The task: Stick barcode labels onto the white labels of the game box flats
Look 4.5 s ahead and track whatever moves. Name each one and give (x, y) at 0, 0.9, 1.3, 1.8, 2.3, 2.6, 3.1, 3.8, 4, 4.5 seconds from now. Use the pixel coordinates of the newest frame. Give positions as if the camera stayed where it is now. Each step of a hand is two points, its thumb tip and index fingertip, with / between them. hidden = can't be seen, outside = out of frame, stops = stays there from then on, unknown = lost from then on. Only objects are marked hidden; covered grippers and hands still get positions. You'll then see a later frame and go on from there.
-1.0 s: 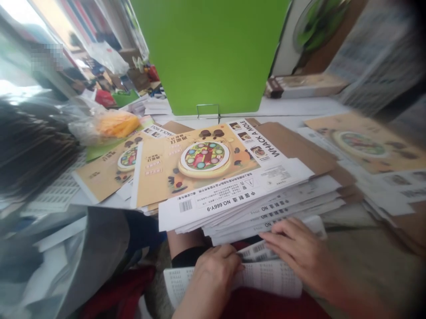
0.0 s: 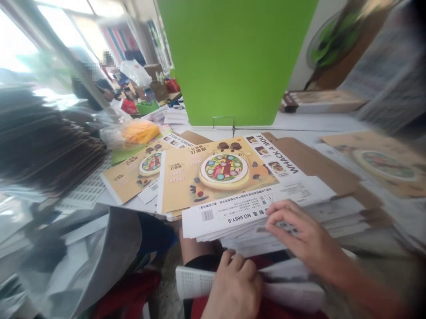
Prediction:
barcode label strip: (293, 268) hidden hidden hidden (271, 268) (284, 245) (284, 236) (286, 234) (285, 235) (284, 263)
white sheet of small text stickers: (246, 287) (192, 272) (193, 270) (189, 269) (198, 296) (242, 288) (256, 281) (253, 281) (254, 282) (241, 285)
small barcode sticker: (268, 221) (207, 217) stops
left hand: (254, 274)/(254, 290) (232, 257)/(232, 270) (231, 255)/(231, 267) (232, 253)/(229, 267) (242, 274)/(234, 286) (246, 269)/(244, 276) (250, 264)/(250, 276) (246, 261)/(248, 275) (245, 261)/(247, 274) (251, 272)/(252, 283)
right hand: (270, 225)/(271, 229) (209, 209)/(214, 214) (209, 208)/(213, 214) (211, 213)/(211, 208) (228, 204)/(224, 202) (265, 247)/(259, 251) (290, 256)/(282, 242) (300, 250)/(289, 243) (298, 252)/(291, 247) (264, 220)/(266, 227)

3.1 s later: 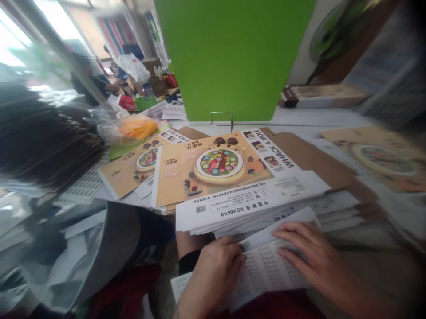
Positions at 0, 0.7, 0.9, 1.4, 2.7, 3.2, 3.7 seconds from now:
barcode label strip: (276, 229) (278, 228) (277, 229) (275, 256) (269, 251) stops
white sheet of small text stickers: (246, 273) (244, 273) (244, 274) (232, 277) (222, 267) (224, 264) (222, 262)
left hand: (241, 256)/(241, 268) (238, 254)/(239, 267) (237, 254)/(238, 266) (242, 264)/(243, 275) (238, 254)/(238, 265) (242, 251)/(240, 261) (246, 249)/(245, 252)
right hand: (280, 249)/(273, 236) (292, 244)/(281, 237) (289, 245)/(282, 241) (256, 214)/(257, 220) (232, 207)/(236, 214) (233, 206)/(236, 214) (234, 207)/(242, 208)

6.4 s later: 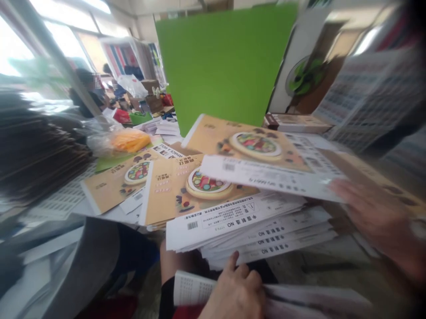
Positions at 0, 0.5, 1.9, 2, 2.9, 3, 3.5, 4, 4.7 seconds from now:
Whack-a-Mole game box flat: (263, 159) (234, 190) stops
barcode label strip: (313, 295) (284, 266) (264, 256) (259, 273) (261, 281) (261, 281) (263, 276) (262, 271) (257, 266)
white sheet of small text stickers: (240, 299) (238, 302) (229, 306) (224, 308) (195, 287) (195, 287) (197, 285) (199, 282) (196, 287)
small barcode sticker: hidden hidden (248, 244) (241, 237) (212, 222) stops
left hand: (259, 289)/(250, 306) (242, 283)/(240, 292) (232, 286)/(230, 297) (234, 290)/(233, 300) (234, 266)/(233, 281) (234, 266)/(233, 281) (236, 265)/(232, 278) (234, 260)/(233, 272) (228, 264)/(227, 277)
right hand: (350, 204)/(329, 189) (312, 214)/(291, 199) (256, 253)/(250, 253) (246, 241)/(246, 244) (211, 216)/(219, 218) (211, 217)/(219, 219) (213, 216)/(219, 217) (214, 215)/(218, 217) (212, 215)/(217, 207)

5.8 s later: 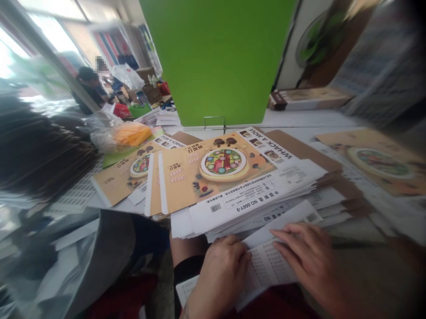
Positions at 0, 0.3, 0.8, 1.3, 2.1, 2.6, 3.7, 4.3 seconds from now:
barcode label strip: (280, 224) (281, 223) (281, 224) (276, 244) (278, 243) (279, 242) (278, 244) (301, 255)
white sheet of small text stickers: (248, 270) (248, 270) (247, 271) (242, 277) (233, 264) (234, 263) (232, 260) (239, 274)
left hand: (245, 253)/(245, 266) (245, 251)/(246, 265) (246, 253)/(246, 266) (249, 260)/(250, 269) (251, 250)/(252, 263) (253, 249)/(255, 262) (252, 244)/(255, 252) (251, 259)/(255, 273)
right hand: (279, 243)/(273, 233) (281, 243)/(275, 236) (280, 244)/(277, 245) (285, 224)/(283, 225) (250, 199)/(251, 204) (250, 199)/(251, 205) (249, 202)/(252, 197) (331, 182)/(330, 176)

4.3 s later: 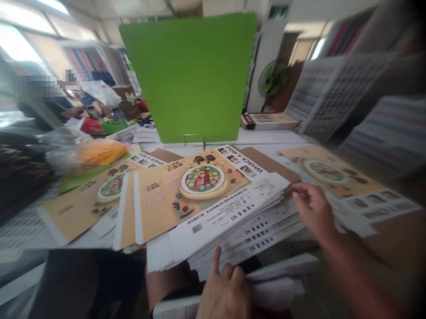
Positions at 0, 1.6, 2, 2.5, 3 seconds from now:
Whack-a-Mole game box flat: (336, 186) hidden (222, 189) stops
barcode label strip: (281, 268) (291, 282) (285, 273) (275, 256) (274, 253)
white sheet of small text stickers: (226, 303) (208, 308) (233, 313) (237, 309) (238, 312)
left hand: (237, 281)/(242, 298) (251, 280)/(246, 297) (243, 286)/(238, 304) (241, 283)/(242, 296) (235, 290)/(236, 304)

